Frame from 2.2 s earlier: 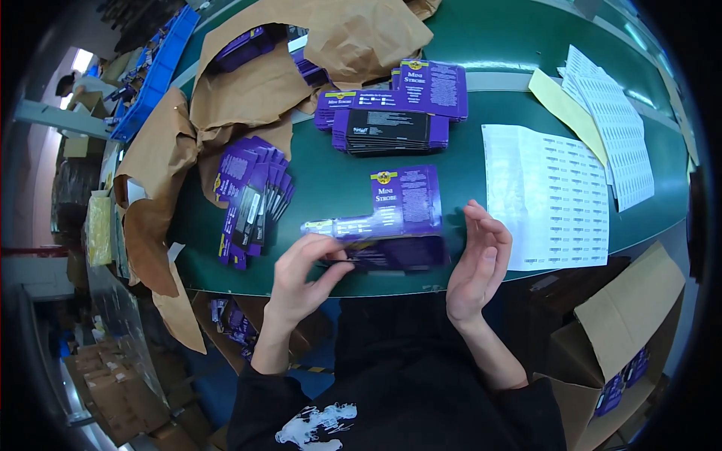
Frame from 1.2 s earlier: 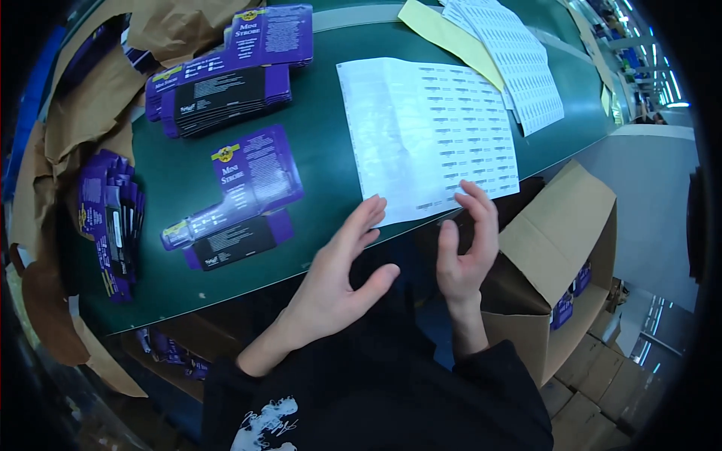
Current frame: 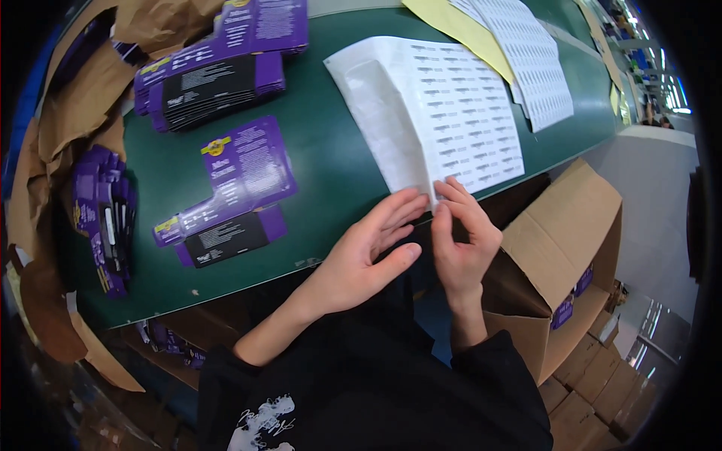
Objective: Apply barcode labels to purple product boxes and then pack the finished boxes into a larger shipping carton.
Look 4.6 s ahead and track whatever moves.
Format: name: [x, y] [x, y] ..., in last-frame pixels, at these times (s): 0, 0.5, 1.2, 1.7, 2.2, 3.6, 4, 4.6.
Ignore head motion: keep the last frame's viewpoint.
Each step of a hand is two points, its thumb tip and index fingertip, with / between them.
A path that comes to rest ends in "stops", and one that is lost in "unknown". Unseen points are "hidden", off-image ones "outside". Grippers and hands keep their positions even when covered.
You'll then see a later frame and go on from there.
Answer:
white barcode label sheet: [429, 117] [429, 117] [455, 127] [419, 113] stops
small barcode label: hidden hidden [454, 187] [479, 186] [330, 246] [247, 240] stops
right hand: [443, 207]/[443, 197] [457, 201]/[454, 192] [456, 196]/[454, 190] [479, 198]/[486, 200] [337, 255]/[341, 251] [270, 232]/[278, 230] [270, 231]/[279, 229] [279, 222]/[289, 219]

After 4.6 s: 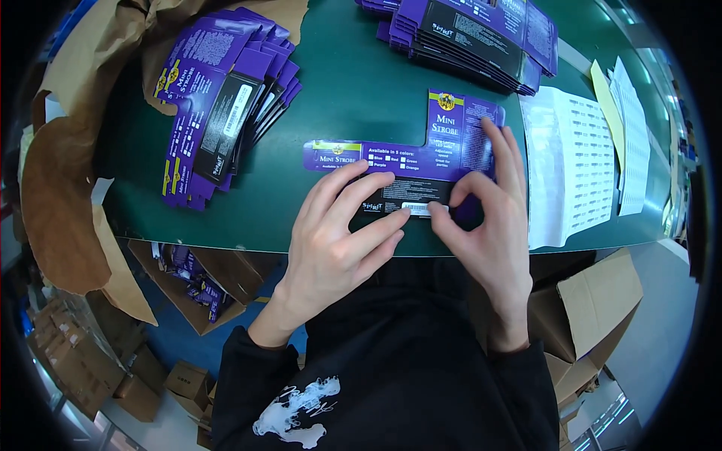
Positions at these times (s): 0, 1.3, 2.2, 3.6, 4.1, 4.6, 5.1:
flat purple product box: [423, 163] [214, 90] hidden hidden hidden hidden hidden
pile of labeled flat purple boxes: [229, 104] [229, 104] [229, 67] [386, 194] [380, 241] [412, 273] [466, 319]
small barcode label: [417, 209] [239, 105] hidden hidden hidden hidden hidden
left hand: [390, 237]/[398, 215] [195, 171]/[180, 128] [226, 115]/[208, 92] [330, 181]/[370, 125] [335, 240]/[379, 170] [359, 310]/[411, 233] [440, 365]/[468, 319]
right hand: [451, 204]/[470, 207] [526, 207]/[519, 197] [426, 173]/[431, 166] [397, 224]/[422, 160] [390, 258]/[388, 235] [428, 306]/[430, 271] [470, 329]/[473, 265]

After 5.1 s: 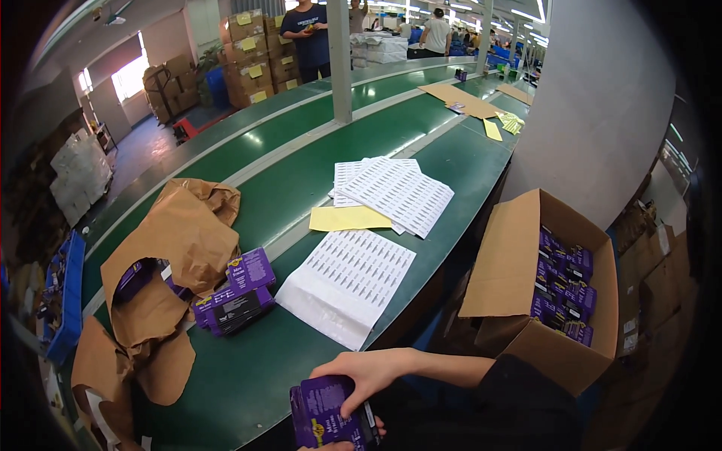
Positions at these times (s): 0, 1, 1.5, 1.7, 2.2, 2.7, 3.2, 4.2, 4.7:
pile of labeled flat purple boxes: [332, 415] [373, 428] [382, 420] [453, 384] [585, 259] [577, 258] stops
left hand: [353, 446]/[366, 414] outside/[410, 422] [404, 450]/[417, 424] [403, 426]/[425, 402] [397, 409]/[418, 402] [391, 405]/[410, 399] [393, 401]/[410, 396] [397, 397]/[411, 390] [396, 396]/[410, 389]
right hand: [346, 417]/[312, 391] [385, 418]/[362, 382] [407, 435]/[387, 415] [454, 405]/[447, 370] [584, 252]/[578, 250] [578, 257]/[575, 265] [584, 264]/[589, 280] [563, 280]/[562, 243] [565, 281]/[571, 248]

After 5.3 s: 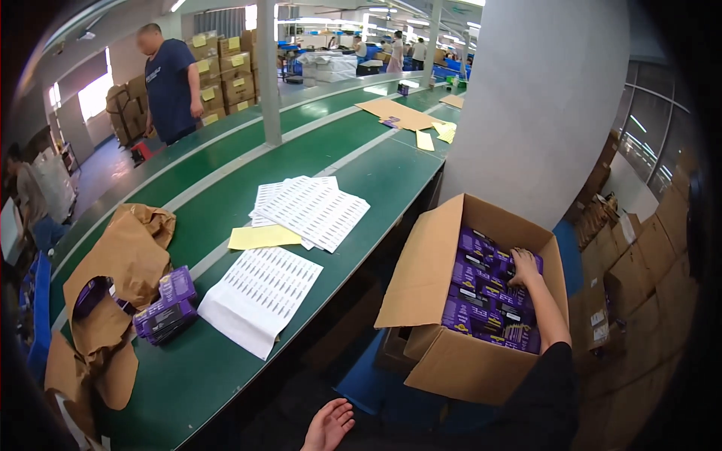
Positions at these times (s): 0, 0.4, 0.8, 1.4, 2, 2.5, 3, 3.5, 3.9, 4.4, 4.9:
white barcode label sheet: [261, 300] [261, 300] [261, 300] [261, 300] [263, 297] [263, 300] [261, 300] [268, 306] [266, 315] [271, 320] [249, 273]
stack of flat purple boxes: hidden hidden hidden [166, 305] [177, 298] [166, 331] [194, 360] stops
left hand: [329, 405]/[343, 399] [333, 402]/[346, 397] [324, 411]/[337, 405] [185, 333]/[153, 289] [183, 332]/[166, 302] [175, 375]/[146, 337] [210, 395]/[176, 356] [274, 364]/[250, 333] [296, 360]/[274, 330] [281, 355]/[267, 335] [248, 349]/[245, 339]
right hand: [511, 286]/[513, 250] [506, 250]/[507, 227] [377, 267]/[366, 246] [281, 321]/[261, 307] [285, 317]/[267, 302] [284, 318]/[266, 302] [283, 316]/[265, 300] [296, 324]/[277, 303] [344, 326]/[340, 302] [314, 321]/[309, 314] [263, 347]/[261, 331]

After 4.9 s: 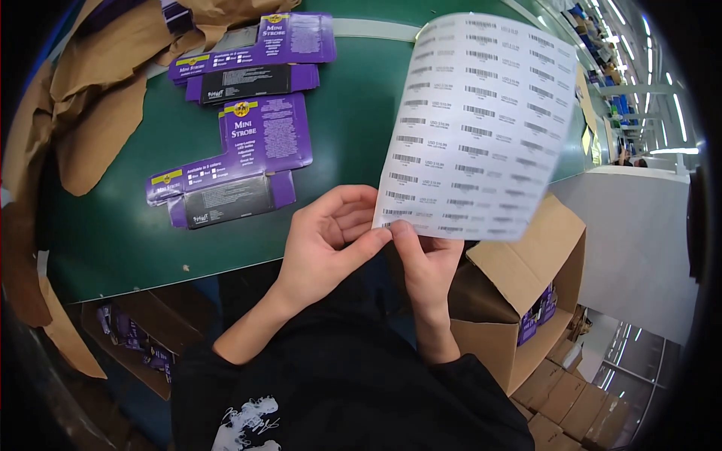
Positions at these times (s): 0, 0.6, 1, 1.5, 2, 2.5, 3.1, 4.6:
white barcode label sheet: [476, 130] [453, 128] [430, 108] [385, 116] [378, 117] [374, 116] [423, 106] [413, 95]
small barcode label: hidden hidden hidden [388, 213] [386, 213] [392, 210] [437, 188] [323, 248]
left hand: [385, 228]/[384, 202] [380, 219]/[387, 214] [376, 215]/[383, 208] [377, 215]/[385, 209] [379, 211]/[382, 204] [386, 216]/[388, 206] [391, 198]/[384, 192] [257, 275]/[253, 234]
right hand: [395, 227]/[404, 198] [487, 222]/[504, 210] [399, 228]/[409, 209] [388, 220]/[395, 203] [388, 222]/[392, 205] [398, 216]/[402, 208] [463, 195]/[461, 192] [318, 243]/[311, 234]

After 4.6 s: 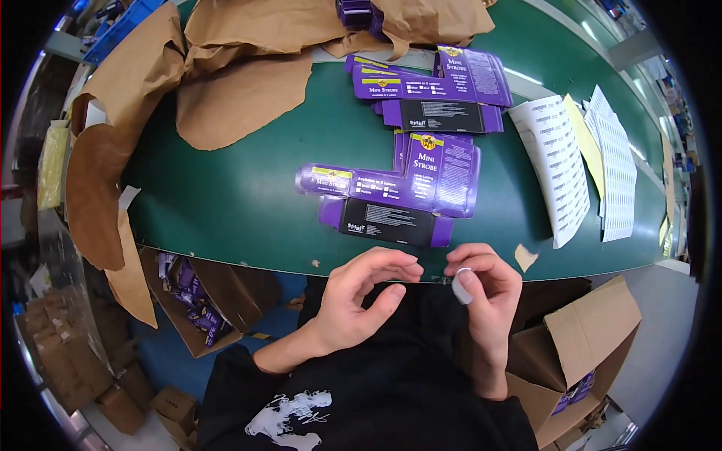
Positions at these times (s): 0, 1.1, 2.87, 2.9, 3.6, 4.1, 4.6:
small barcode label: [460, 285] [402, 241] [399, 240] [399, 240] [402, 237] [393, 241] [395, 240]
left hand: [397, 293]/[407, 256] [373, 274]/[384, 249] [369, 261]/[385, 239] [369, 262]/[386, 239] [377, 291]/[403, 239] [360, 287]/[378, 240] [369, 242]/[360, 189]
right hand: [456, 279]/[454, 270] [438, 277]/[421, 250] [474, 267]/[458, 239] [476, 261]/[465, 234] [457, 235]/[457, 223] [454, 239]/[456, 228] [453, 239]/[455, 229]

